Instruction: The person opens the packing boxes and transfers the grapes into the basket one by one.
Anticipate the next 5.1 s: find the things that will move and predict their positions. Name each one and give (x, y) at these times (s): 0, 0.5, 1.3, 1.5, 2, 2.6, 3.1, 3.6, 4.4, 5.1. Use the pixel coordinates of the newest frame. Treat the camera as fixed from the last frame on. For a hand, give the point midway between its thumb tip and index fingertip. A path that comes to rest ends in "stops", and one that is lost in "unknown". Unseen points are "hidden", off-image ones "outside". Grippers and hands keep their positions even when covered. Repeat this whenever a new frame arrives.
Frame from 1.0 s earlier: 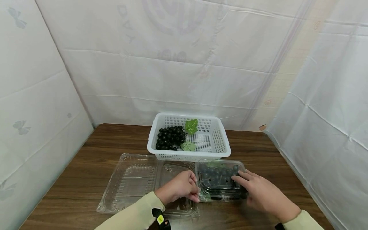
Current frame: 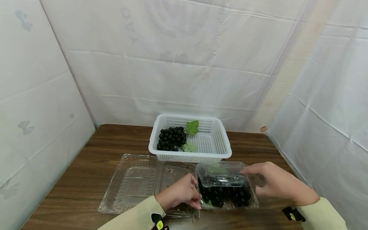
clear plastic clamshell box: (225, 184) (226, 183) (228, 180) (228, 180) (232, 180) (239, 180) (247, 179) (253, 178) (259, 174) (259, 169)
bunch of dark grapes: (225, 189) (225, 189) (226, 191) (226, 191) (232, 194) (239, 195) (247, 195) (253, 195) (260, 191) (260, 186)
left hand: (195, 193) (195, 194) (196, 197) (197, 197) (202, 199) (211, 200) (219, 202) (226, 202) (233, 197) (233, 190)
right hand: (245, 181) (246, 167) (244, 152) (245, 151) (250, 149) (256, 144) (261, 142) (266, 141) (272, 139) (271, 135)

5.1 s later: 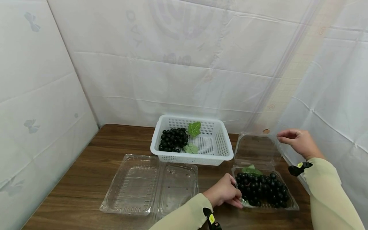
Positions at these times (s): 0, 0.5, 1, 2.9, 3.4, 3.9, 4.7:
clear plastic clamshell box: (261, 172) (261, 170) (261, 170) (257, 185) stops
bunch of dark grapes: (262, 189) (262, 187) (259, 185) (243, 188) stops
left hand: (234, 192) (235, 187) (230, 180) (215, 173) (216, 175) (216, 178) (218, 178)
right hand: (274, 137) (275, 136) (281, 140) (293, 189) unknown

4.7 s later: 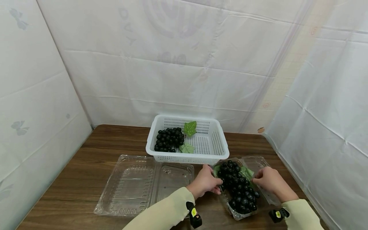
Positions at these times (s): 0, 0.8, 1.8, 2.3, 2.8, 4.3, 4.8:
clear plastic clamshell box: (251, 186) (247, 187) (237, 189) stops
bunch of dark grapes: (238, 187) (234, 187) (223, 188) (218, 189) stops
left hand: (214, 178) (210, 178) (200, 176) (196, 175) (194, 176) stops
right hand: (249, 183) (248, 183) (240, 186) (236, 187) (234, 188) (212, 172) (210, 172)

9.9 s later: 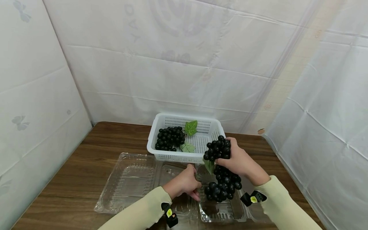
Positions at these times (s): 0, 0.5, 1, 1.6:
bunch of dark grapes: (222, 170) (219, 154) (216, 141) hidden
right hand: (216, 149) (215, 134) (215, 121) unknown

